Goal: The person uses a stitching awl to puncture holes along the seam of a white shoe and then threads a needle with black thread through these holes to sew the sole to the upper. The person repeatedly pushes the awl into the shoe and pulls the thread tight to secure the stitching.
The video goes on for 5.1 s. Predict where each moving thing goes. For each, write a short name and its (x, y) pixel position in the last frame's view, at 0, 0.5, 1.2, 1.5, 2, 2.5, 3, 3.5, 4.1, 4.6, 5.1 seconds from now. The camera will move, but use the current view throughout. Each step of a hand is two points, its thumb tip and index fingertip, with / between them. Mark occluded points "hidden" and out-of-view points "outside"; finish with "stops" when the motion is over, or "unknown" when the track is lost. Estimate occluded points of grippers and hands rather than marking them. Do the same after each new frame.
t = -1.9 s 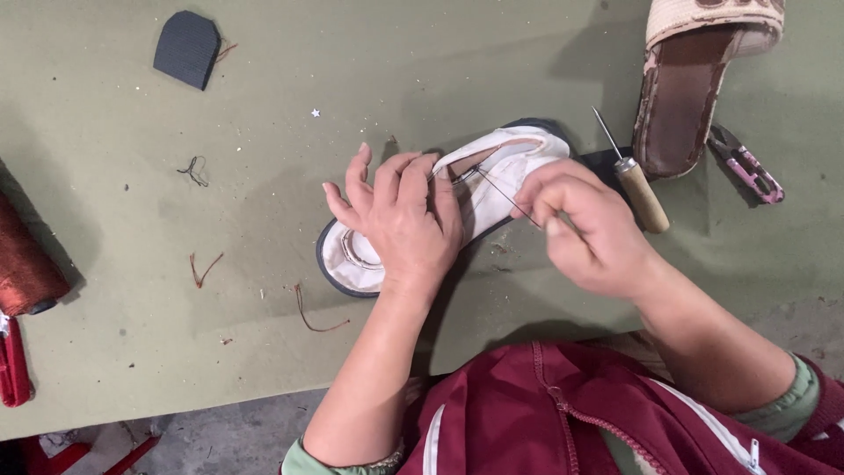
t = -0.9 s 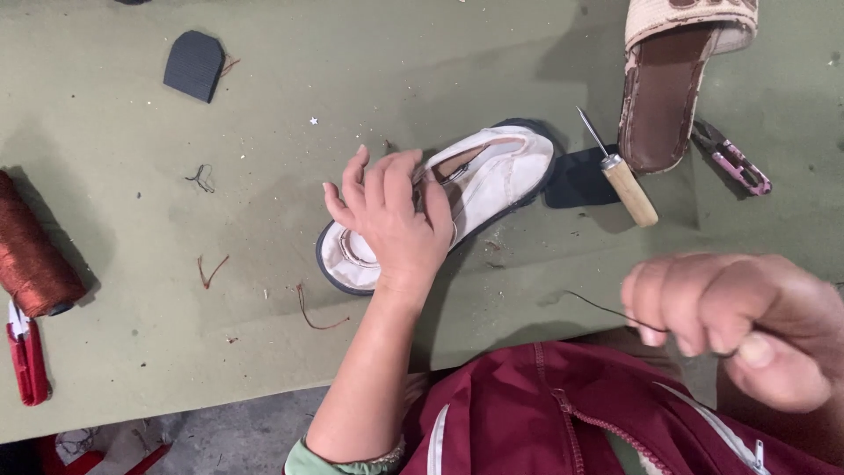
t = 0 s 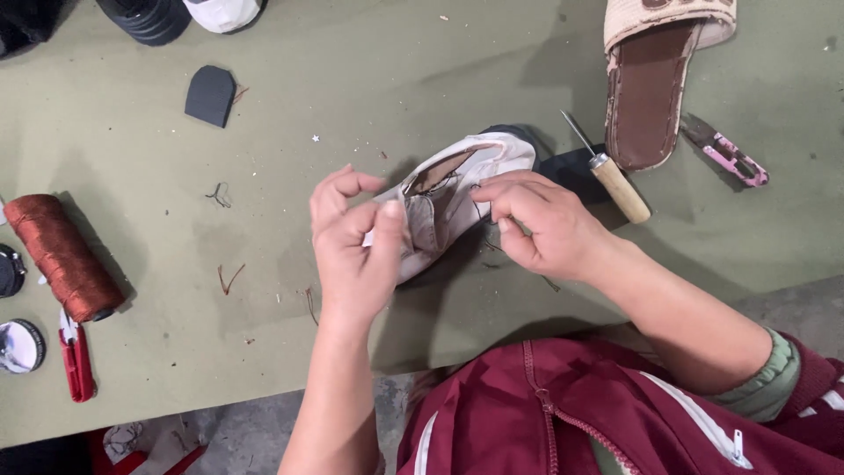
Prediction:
white shoe with black sole: (437, 207) (438, 210) (431, 210) (431, 210) (428, 211) stops
black thread: (480, 215) (512, 231) (526, 237) (522, 246) (478, 237) stops
left hand: (393, 205)/(399, 239) (429, 191)/(425, 195) (509, 244)/(512, 240) (509, 250)/(510, 238) (428, 204)/(420, 195) (424, 189)/(424, 193) (433, 182)/(434, 187) (450, 184)/(445, 178) (443, 178)/(442, 180) (442, 168)/(447, 179) (441, 169)/(452, 170)
right hand: (501, 216)/(501, 221) (574, 205)/(558, 213) (546, 228)/(535, 215) (530, 237)/(525, 235) (471, 195)/(463, 188) (448, 175)/(436, 163) (450, 179)/(433, 179) (461, 166)/(454, 174) (459, 162)/(457, 164) (458, 166)/(455, 173) (458, 166)/(463, 180)

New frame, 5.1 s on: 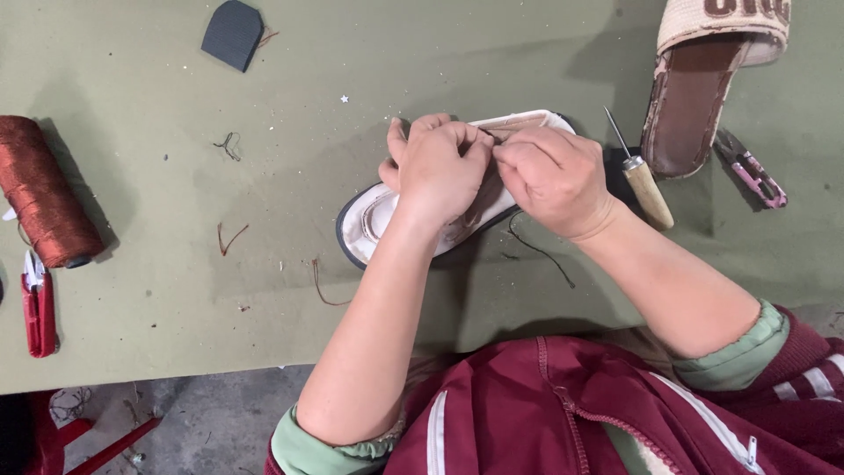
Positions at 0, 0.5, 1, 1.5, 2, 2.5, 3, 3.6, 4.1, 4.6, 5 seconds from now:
black thread: (510, 223) (511, 223) (512, 222) (512, 211) (514, 217) (512, 216) (548, 232) (548, 230) (548, 235) stops
left hand: (483, 148)/(491, 151) (486, 150)/(492, 153) (480, 152)/(482, 154) (483, 153)/(485, 154) (494, 151)/(496, 149) (487, 153)/(487, 150) (488, 156)/(490, 157) (485, 149)/(486, 151) (476, 153)/(475, 151) (476, 150)/(480, 148) (473, 153)/(472, 150)
right hand: (504, 147)/(506, 163) (498, 148)/(502, 163) (520, 141)/(504, 142) (510, 138)/(499, 139) (496, 133)/(492, 131) (515, 163)/(503, 133) (522, 152)/(512, 146) (509, 157)/(500, 149) (512, 156)/(502, 157) (504, 151)/(498, 153) (513, 152)/(505, 154)

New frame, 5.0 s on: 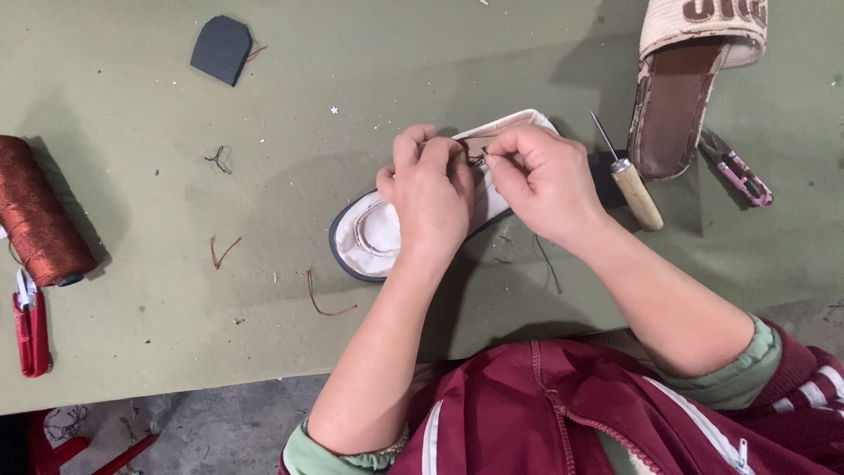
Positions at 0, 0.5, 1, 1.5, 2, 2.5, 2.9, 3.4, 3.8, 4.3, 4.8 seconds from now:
left hand: (460, 159)/(460, 156) (458, 161)/(458, 158) (461, 157)/(466, 156) (470, 156)/(472, 152) (458, 154)/(464, 148) (471, 165)/(476, 152) (467, 159)/(469, 160) (471, 161)/(470, 162) (474, 163)/(473, 163) (475, 166)/(470, 166) (473, 169)/(470, 170)
right hand: (500, 157)/(492, 159) (494, 151)/(488, 150) (488, 158)/(485, 159) (489, 165)/(478, 160) (494, 157)/(481, 153) (500, 160)/(485, 156) (498, 157)/(486, 153) (497, 155)/(481, 148) (501, 157)/(482, 147) (498, 159)/(480, 145) (491, 162)/(476, 153)

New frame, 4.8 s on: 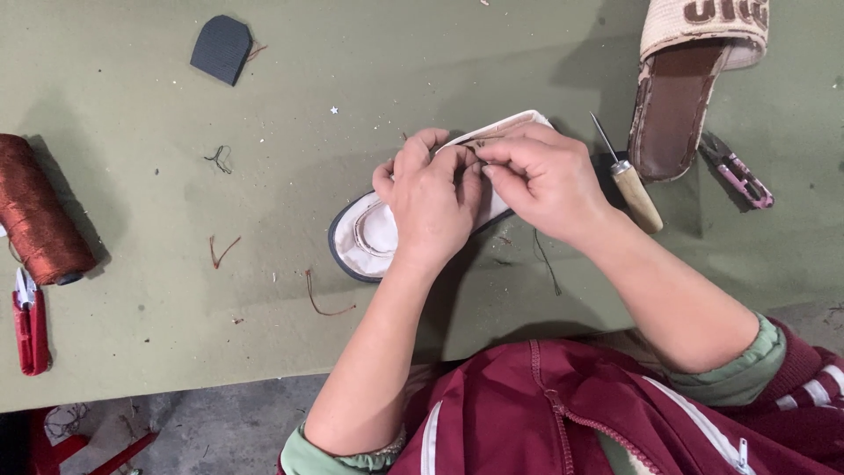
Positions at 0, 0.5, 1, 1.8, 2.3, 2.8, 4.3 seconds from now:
right hand: (491, 163)/(475, 154) (490, 157)/(478, 157) (493, 162)/(484, 159) stops

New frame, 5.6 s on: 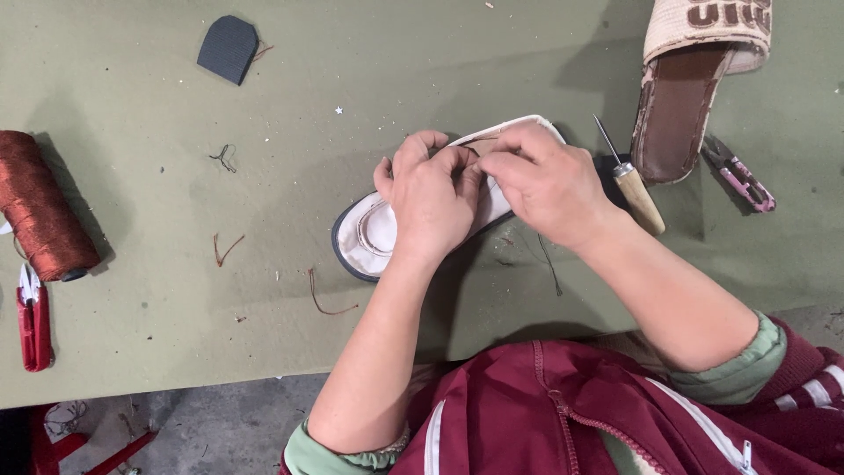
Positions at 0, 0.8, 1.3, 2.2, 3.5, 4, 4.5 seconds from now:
black thread: (541, 243) (542, 244) (542, 245) (506, 175) (506, 191) (514, 198) (518, 212)
right hand: (495, 159)/(485, 169) (505, 161)/(500, 161) (503, 171)/(502, 172) (526, 184)/(519, 186) (531, 205)/(515, 207) (544, 225)/(525, 226) (546, 224)/(529, 228)

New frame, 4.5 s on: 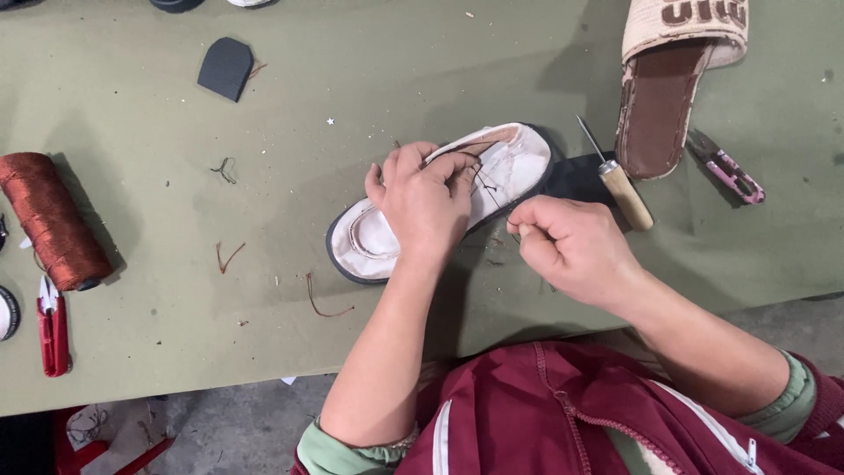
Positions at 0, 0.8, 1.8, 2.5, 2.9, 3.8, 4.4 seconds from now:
white shoe with black sole: (442, 203) (442, 204) (445, 202) (444, 204) (442, 203) (444, 201) (384, 182)
black thread: (501, 211) (524, 252) (571, 242) (607, 228) (523, 252) (535, 251) (692, 249)
left hand: (467, 173)/(467, 168) (464, 188)/(458, 159) (451, 169)/(457, 170) (453, 168)/(465, 156) (451, 174)/(448, 173) (448, 189)/(392, 137) (367, 185)/(415, 205)
right hand: (528, 222)/(512, 227) (548, 244)/(531, 249) (605, 234)/(586, 235) (657, 211)/(634, 211) (538, 242)/(533, 240) (563, 244)/(550, 247) (742, 231)/(704, 234)

